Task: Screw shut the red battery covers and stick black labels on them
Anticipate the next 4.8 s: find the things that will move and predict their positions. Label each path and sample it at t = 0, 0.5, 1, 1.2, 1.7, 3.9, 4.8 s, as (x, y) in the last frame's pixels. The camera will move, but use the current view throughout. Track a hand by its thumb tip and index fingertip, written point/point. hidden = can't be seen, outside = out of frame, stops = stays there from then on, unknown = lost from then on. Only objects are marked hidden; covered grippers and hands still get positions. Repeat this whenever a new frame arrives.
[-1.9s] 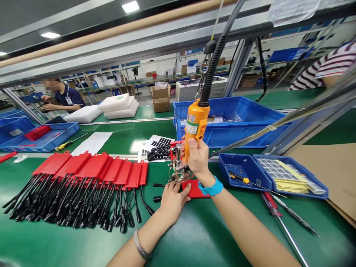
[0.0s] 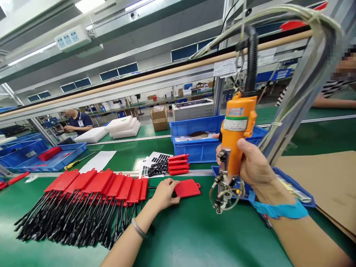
orange electric screwdriver: (236, 133) (224, 128) (218, 130) (217, 130) (201, 128) stops
red battery case with black cables: (179, 158) (181, 157) (181, 159) (181, 158) (163, 162) (202, 239) (205, 243)
red battery case with black cables: (179, 162) (181, 162) (180, 164) (180, 164) (163, 170) (192, 234) (195, 240)
red battery case with black cables: (179, 168) (180, 168) (180, 168) (179, 168) (164, 176) (183, 228) (179, 228)
red battery case with black cables: (179, 172) (180, 172) (179, 172) (179, 171) (166, 181) (177, 221) (166, 218)
left hand: (178, 199)/(181, 183) (169, 176)/(175, 154) (168, 175)/(176, 157) (167, 172)/(177, 156) (146, 183)/(156, 162) (201, 244)/(186, 205) outside/(201, 210)
right hand: (239, 137)/(218, 136) (211, 143)/(213, 137) (208, 142)/(208, 136) (209, 143)/(209, 136) (198, 168)/(192, 159) unknown

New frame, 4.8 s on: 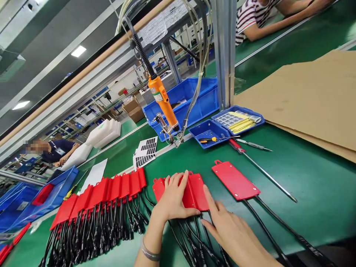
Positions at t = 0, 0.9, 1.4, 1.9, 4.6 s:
red battery case with black cables: (235, 180) (230, 177) (233, 171) (236, 173) hidden
red battery case with black cables: (199, 192) (201, 185) (208, 184) hidden (209, 187)
red battery case with black cables: (160, 191) (159, 194) (161, 194) (158, 196) (158, 204)
left hand: (200, 214)/(188, 169) (207, 207)/(190, 173) (211, 206)/(193, 173) (206, 210)/(182, 172) (173, 228)/(169, 209)
right hand: (209, 212)/(201, 190) (235, 190)/(224, 176) (230, 186)/(223, 174) unknown

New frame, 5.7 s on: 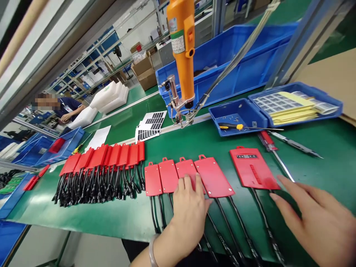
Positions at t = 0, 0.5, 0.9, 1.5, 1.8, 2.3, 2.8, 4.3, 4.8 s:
red battery case with black cables: (214, 177) (216, 171) (222, 173) (222, 173) (222, 173) (222, 173) (221, 173) (224, 179) (224, 179)
red battery case with black cables: (189, 176) (192, 176) (200, 179) stops
red battery case with black cables: (169, 177) (169, 177) (172, 175) (180, 177) stops
red battery case with black cables: (153, 179) (153, 179) (153, 179) (153, 179) (154, 178) (160, 177) (162, 180) stops
left hand: (207, 200)/(198, 174) (189, 189)/(189, 171) (180, 189)/(178, 173) (170, 188)/(171, 178) (161, 188)/(156, 173) (155, 188)/(156, 178) (166, 197)/(164, 184) (158, 199)/(162, 181) (151, 196)/(165, 183)
right hand: (275, 193)/(275, 177) (237, 204)/(233, 180) (246, 202)/(236, 185) (254, 199)/(247, 180) (251, 199)/(239, 180) (256, 203)/(246, 183) (244, 202)/(233, 184) (266, 198)/(250, 178) (272, 196)/(249, 180)

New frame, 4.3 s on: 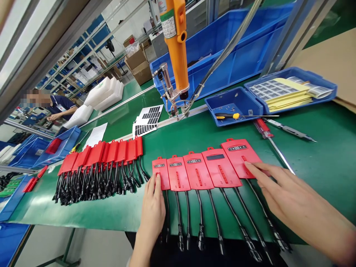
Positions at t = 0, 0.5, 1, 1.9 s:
left hand: (158, 192)/(160, 174) (151, 189)/(164, 176) (163, 194)/(180, 177) (177, 193)/(182, 175)
right hand: (262, 183)/(246, 166) (267, 181)/(246, 168) (251, 198)/(213, 181) (230, 187)/(214, 178)

